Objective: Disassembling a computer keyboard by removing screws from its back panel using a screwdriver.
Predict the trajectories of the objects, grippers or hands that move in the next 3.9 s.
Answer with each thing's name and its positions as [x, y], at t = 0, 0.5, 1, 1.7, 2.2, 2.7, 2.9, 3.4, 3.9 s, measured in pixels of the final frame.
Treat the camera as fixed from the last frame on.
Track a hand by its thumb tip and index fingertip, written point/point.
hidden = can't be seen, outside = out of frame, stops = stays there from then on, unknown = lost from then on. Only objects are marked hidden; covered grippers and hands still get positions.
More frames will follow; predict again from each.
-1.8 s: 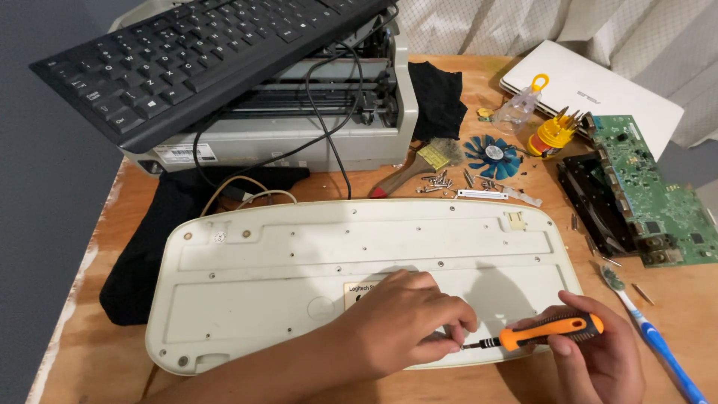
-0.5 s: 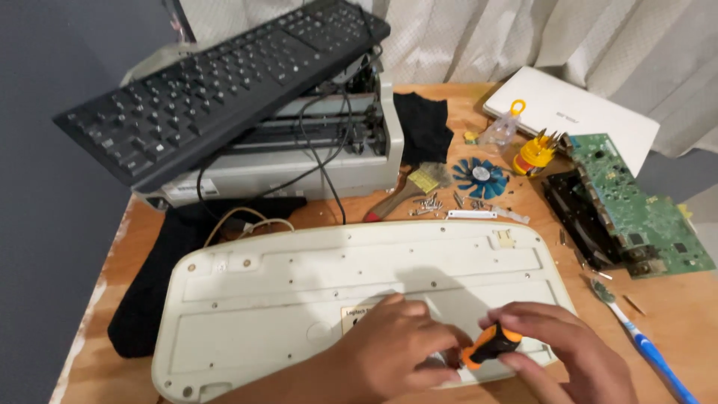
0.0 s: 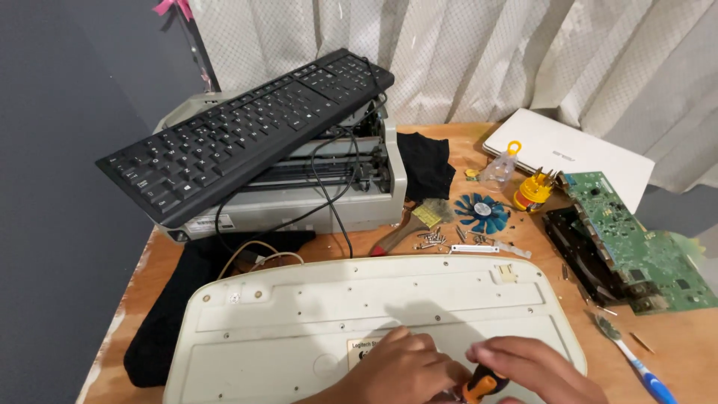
orange and black screwdriver: [482, 385] [483, 395] [488, 382] hidden hidden hidden [485, 390] [491, 387] [499, 384]
left hand: outside/[468, 383] [464, 403]/[469, 387] [461, 403]/[470, 388] [461, 403]/[462, 386] [460, 400]/[466, 387] [463, 395]/[457, 390] [459, 403]/[468, 381] [458, 391]/[467, 370] [456, 389]/[467, 372]
right hand: outside/[468, 359] [502, 401]/[482, 372] [497, 390]/[487, 374] [488, 377]/[473, 372] unknown

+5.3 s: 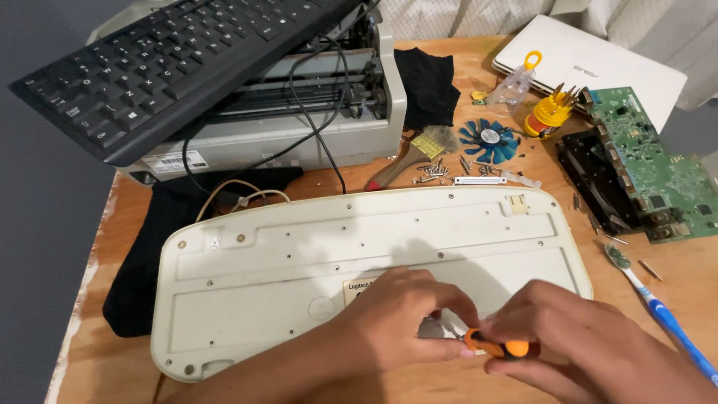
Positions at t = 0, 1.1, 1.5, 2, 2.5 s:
orange and black screwdriver: [497, 343] [494, 327] [488, 334] [492, 335] [494, 352]
left hand: [469, 357]/[474, 322] [468, 342]/[471, 324] [469, 344]/[465, 328] stops
right hand: [496, 371]/[488, 336] [502, 356]/[497, 316] [514, 365]/[464, 314] [487, 362]/[479, 310] [529, 368]/[483, 343]

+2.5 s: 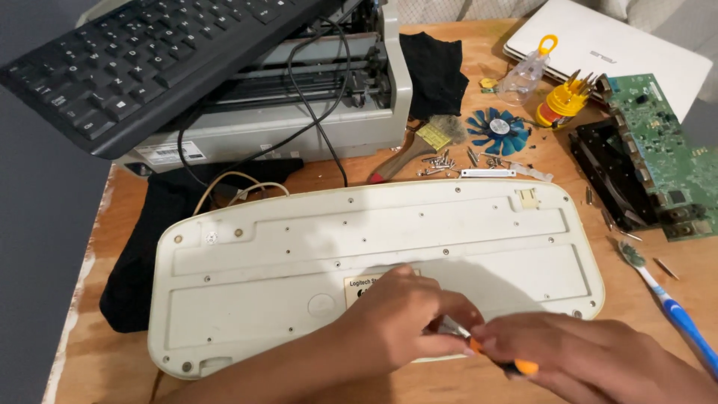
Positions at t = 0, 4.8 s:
left hand: [470, 349]/[475, 327] [355, 201]/[356, 201]

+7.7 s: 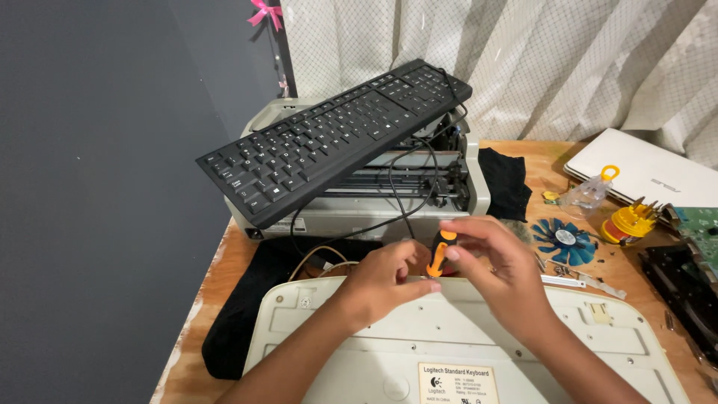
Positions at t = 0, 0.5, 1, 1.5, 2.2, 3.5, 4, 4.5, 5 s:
left hand: [437, 288]/[431, 267] [430, 285]/[434, 270] [432, 289]/[433, 270] [434, 286]/[434, 272] [437, 287]/[437, 272] [437, 285]/[438, 271] [439, 287]/[446, 277] [440, 287]/[441, 284] [440, 286]/[441, 288]
right hand: [450, 254]/[444, 229] [455, 254]/[439, 233] [442, 260]/[438, 240] [457, 252]/[436, 233] [447, 263]/[456, 240] [437, 263]/[448, 239] [446, 269]/[440, 244] [460, 277]/[432, 241] [456, 271]/[431, 246]

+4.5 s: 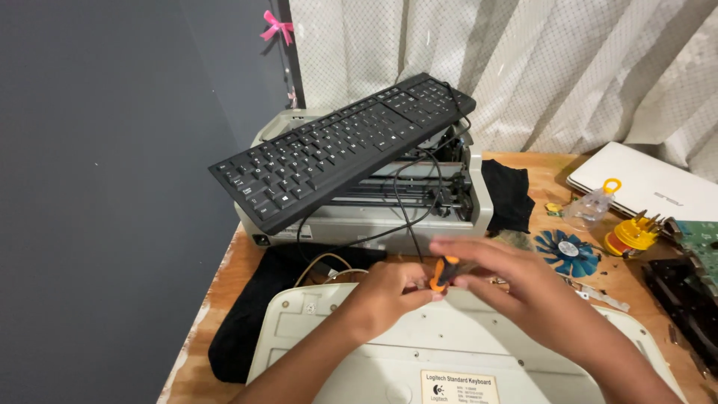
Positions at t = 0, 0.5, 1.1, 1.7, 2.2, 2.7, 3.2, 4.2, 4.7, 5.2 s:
orange and black screwdriver: [443, 274] [443, 276] [438, 273] [444, 274] [451, 274] outside outside outside outside outside
left hand: [441, 297]/[441, 294] [440, 296]/[442, 298] [437, 297]/[433, 279] [435, 296]/[428, 273] [429, 292]/[425, 276] [466, 305]/[465, 296] [526, 262]/[554, 274] [547, 268]/[556, 271] [566, 264]/[558, 266] [507, 261]/[523, 273]
right hand: [459, 287]/[433, 251] [456, 282]/[432, 256] [447, 283]/[433, 257] [450, 286]/[436, 269] [436, 292]/[450, 265] outside outside outside outside outside

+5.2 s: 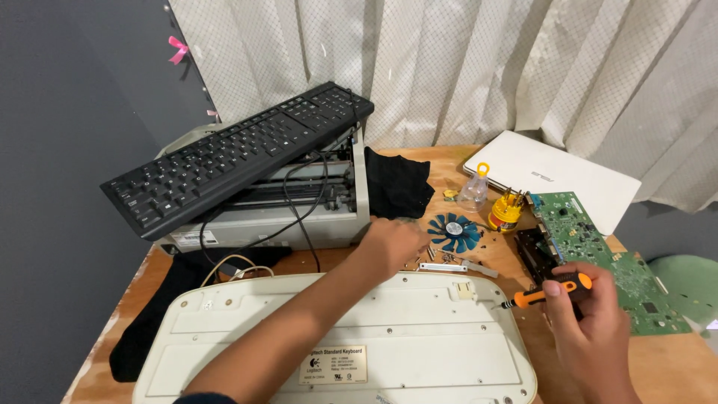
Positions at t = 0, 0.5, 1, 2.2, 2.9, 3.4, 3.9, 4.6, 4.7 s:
orange and black screwdriver: [543, 292] [543, 294] [544, 295] hidden hidden [321, 297] stops
left hand: [396, 246]/[410, 254] [411, 256]/[414, 257] [412, 252]/[418, 248] [292, 325]/[293, 325] [285, 322]/[292, 325] stops

